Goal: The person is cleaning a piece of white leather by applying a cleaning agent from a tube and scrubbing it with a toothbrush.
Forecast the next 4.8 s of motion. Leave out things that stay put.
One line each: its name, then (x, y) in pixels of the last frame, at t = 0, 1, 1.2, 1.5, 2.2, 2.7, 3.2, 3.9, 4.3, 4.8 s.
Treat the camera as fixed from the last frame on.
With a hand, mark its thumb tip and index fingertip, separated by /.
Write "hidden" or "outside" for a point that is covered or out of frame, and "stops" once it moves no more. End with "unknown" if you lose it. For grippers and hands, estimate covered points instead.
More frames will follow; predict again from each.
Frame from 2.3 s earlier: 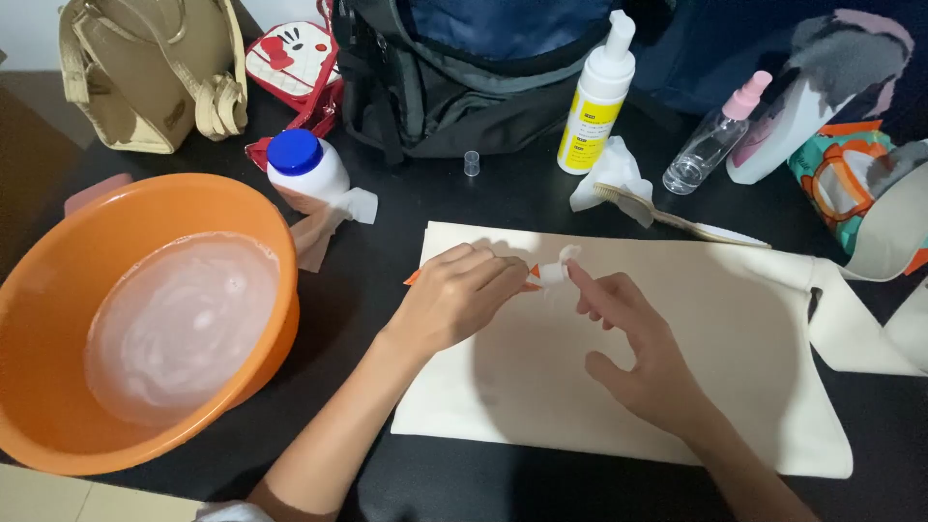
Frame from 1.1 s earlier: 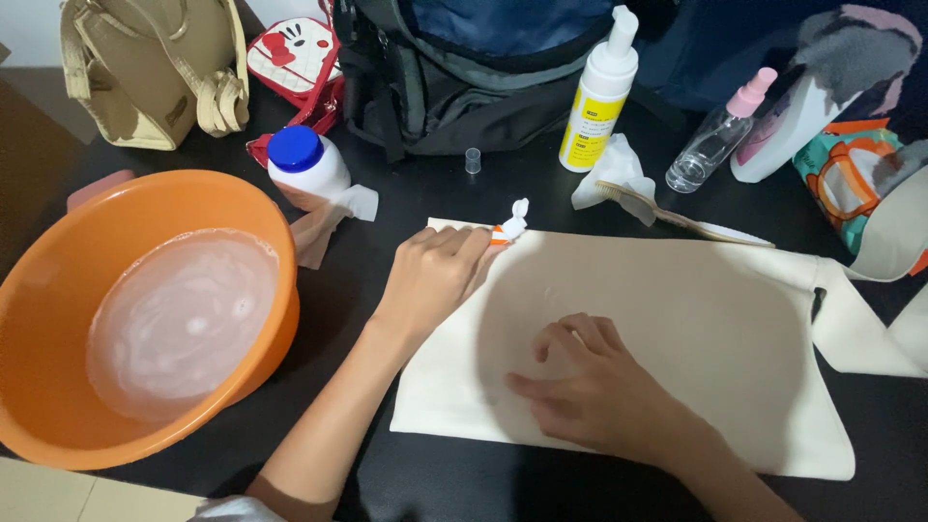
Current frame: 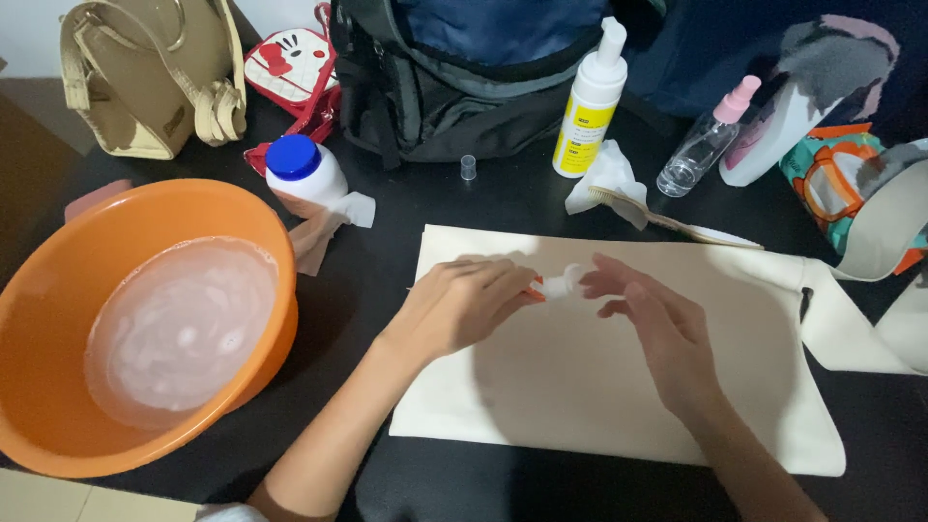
orange toothpaste tube with white cap: (500, 287) (498, 280) (498, 279) (498, 278) (493, 276) (390, 240) (354, 295) stops
left hand: (532, 291)/(531, 283) (523, 277)/(530, 274) (522, 276)/(529, 274) (520, 274)/(527, 273) (506, 269)/(514, 270) (400, 233)/(397, 230) (420, 227)/(420, 203) (440, 230)/(452, 213) (446, 234)/(458, 218) (441, 236)/(460, 221)
right hand: (640, 284)/(598, 257) (599, 324)/(575, 272) (596, 324)/(569, 273) (603, 326)/(572, 277) (588, 338)/(609, 247) (609, 317)/(560, 298) (620, 318)/(569, 303) (554, 361)/(506, 351) (606, 332)/(573, 327) (597, 420)/(560, 439)

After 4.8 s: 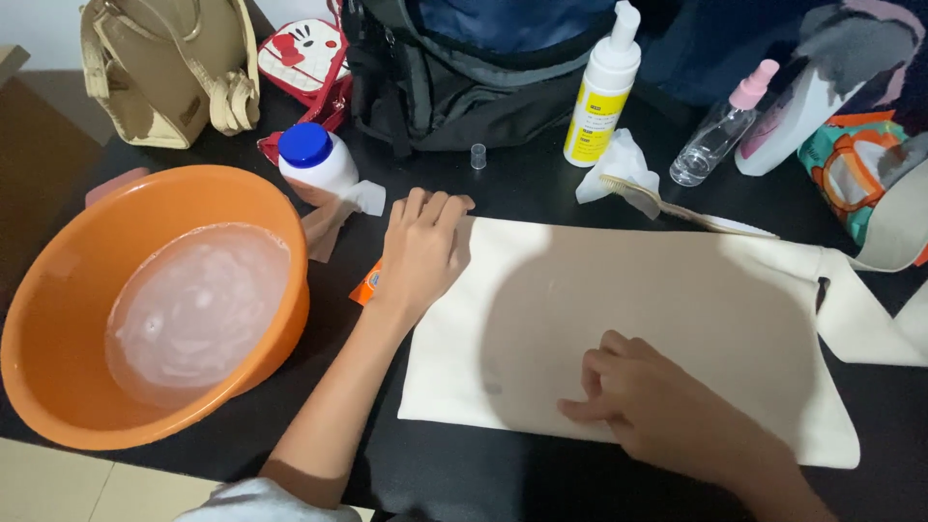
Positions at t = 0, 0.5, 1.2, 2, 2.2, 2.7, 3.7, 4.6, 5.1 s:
clear spray bottle with pink nozzle: (719, 129) (719, 129) (719, 129) (719, 129) (719, 129) (719, 129) (738, 125) (630, 383) (683, 330)
left hand: (449, 224)/(468, 208) (468, 220)/(472, 220) (472, 224)/(481, 226) (473, 228)/(479, 226) stops
right hand: (604, 408)/(567, 426) (603, 380)/(563, 401) (591, 256)/(566, 256) (602, 280)/(587, 296) (597, 295)/(605, 319) (757, 97)/(806, 28) (731, 120)/(877, 3) (591, 373)/(602, 261) (655, 329)/(633, 254)

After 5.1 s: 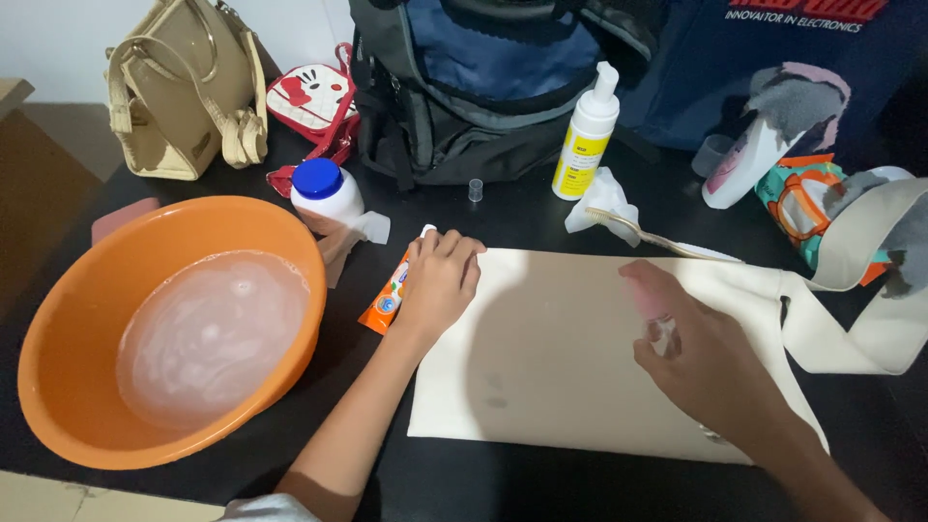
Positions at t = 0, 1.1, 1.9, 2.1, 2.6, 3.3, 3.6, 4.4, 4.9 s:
clear spray bottle with pink nozzle: (671, 344) (708, 453) (718, 336) (727, 234) (687, 162) stops
toothbrush with white handle end: (661, 241) (661, 241) (661, 241) (661, 241) (661, 241) (664, 230) (684, 190) (657, 310) (636, 318)
left hand: (471, 258)/(481, 253) (471, 257)/(481, 252) (471, 257)/(481, 252) (471, 257)/(480, 254) (471, 256)/(480, 253) (465, 259)/(481, 252) (465, 256)/(480, 250) (408, 269)/(403, 224) (495, 257)/(496, 208)
right hand: (647, 343)/(624, 277) (670, 452)/(669, 383) (661, 339)/(699, 266) (715, 224)/(766, 141) (666, 163)/(759, 75) (678, 237)/(670, 233) (714, 232)/(724, 217) (695, 349)/(680, 323) (674, 359)/(652, 329)

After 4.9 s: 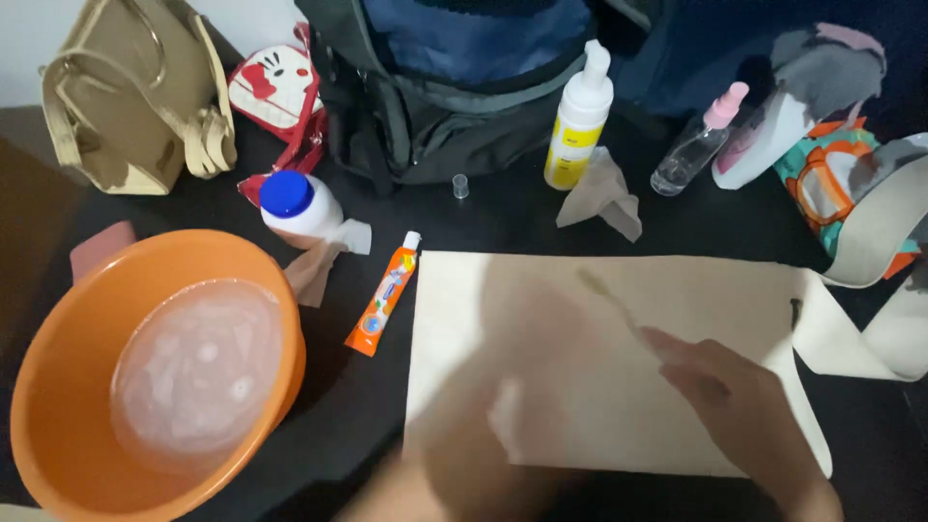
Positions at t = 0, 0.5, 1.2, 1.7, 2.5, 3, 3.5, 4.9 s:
toothbrush with white handle end: (632, 323) (617, 324) (586, 340) (599, 314) (603, 367) (584, 320) (616, 393) (595, 417)
left hand: (464, 300)/(465, 238) (535, 410)/(579, 407) (438, 262)/(452, 241) stops
right hand: (670, 368)/(649, 333) (656, 367)/(630, 340) (630, 358)/(615, 345) (640, 344)/(627, 337) (640, 374)/(630, 381) (628, 352)/(614, 345) (654, 404)/(642, 404) (651, 419)/(629, 424)

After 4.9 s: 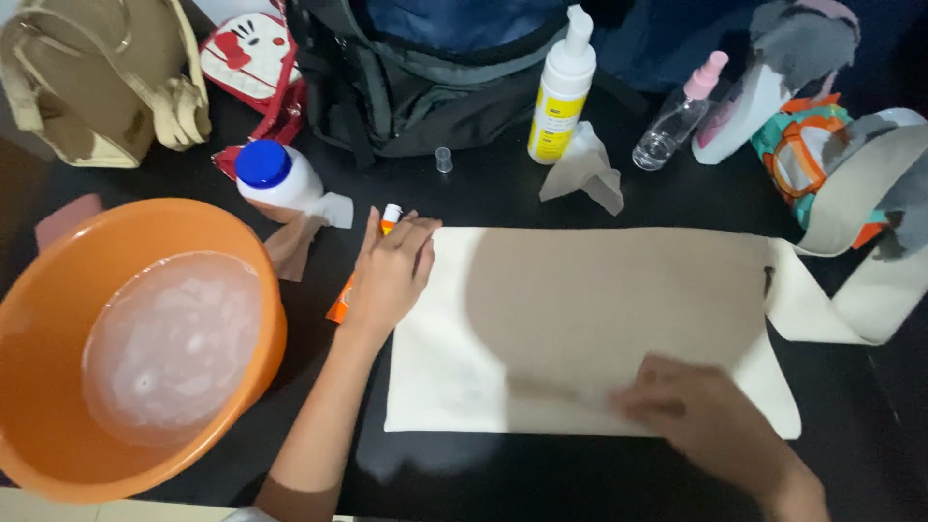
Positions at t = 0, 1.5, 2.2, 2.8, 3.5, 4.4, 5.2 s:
toothbrush with white handle end: (580, 394) (590, 376) (618, 346) (588, 297) (582, 254) (578, 257) (553, 271)
left hand: (423, 243)/(437, 225) (426, 269)/(444, 249) stops
right hand: (634, 395)/(613, 400) (641, 370)/(628, 376) (647, 341)/(653, 355) (625, 303)/(626, 306) (608, 272)/(611, 273) (604, 271)/(606, 270) (588, 283)/(588, 284)

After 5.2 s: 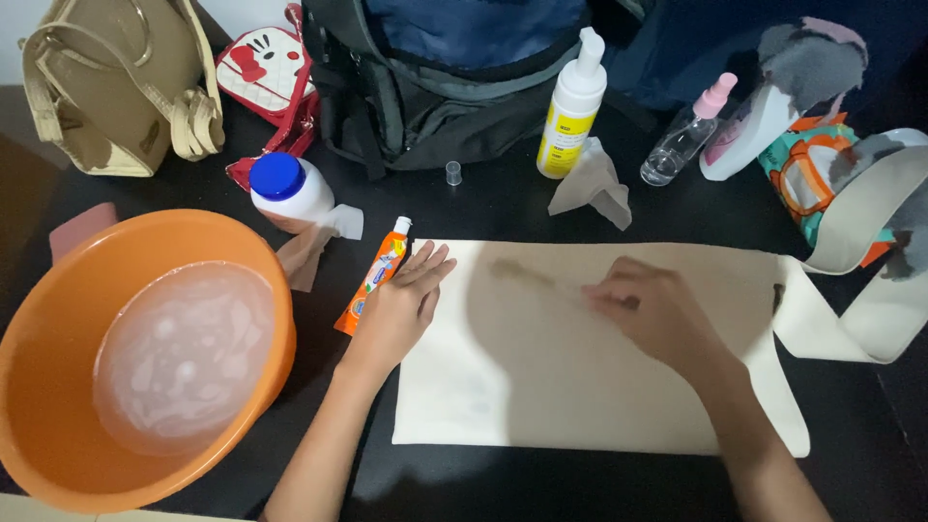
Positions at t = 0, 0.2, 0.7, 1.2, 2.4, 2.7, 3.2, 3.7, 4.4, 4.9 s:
toothbrush with white handle end: (561, 286) (578, 268) (575, 291) (613, 270) (561, 308) (572, 315) (611, 328) (571, 389) (627, 407) (636, 443)
right hand: (596, 298)/(596, 299) (609, 283)/(606, 285) (615, 304)/(612, 305) (642, 297)/(634, 286) (602, 337)/(597, 329) (611, 349)/(610, 350) (638, 367)/(628, 366) (624, 427)/(608, 402) (677, 454)/(655, 438) (692, 491)/(668, 478)

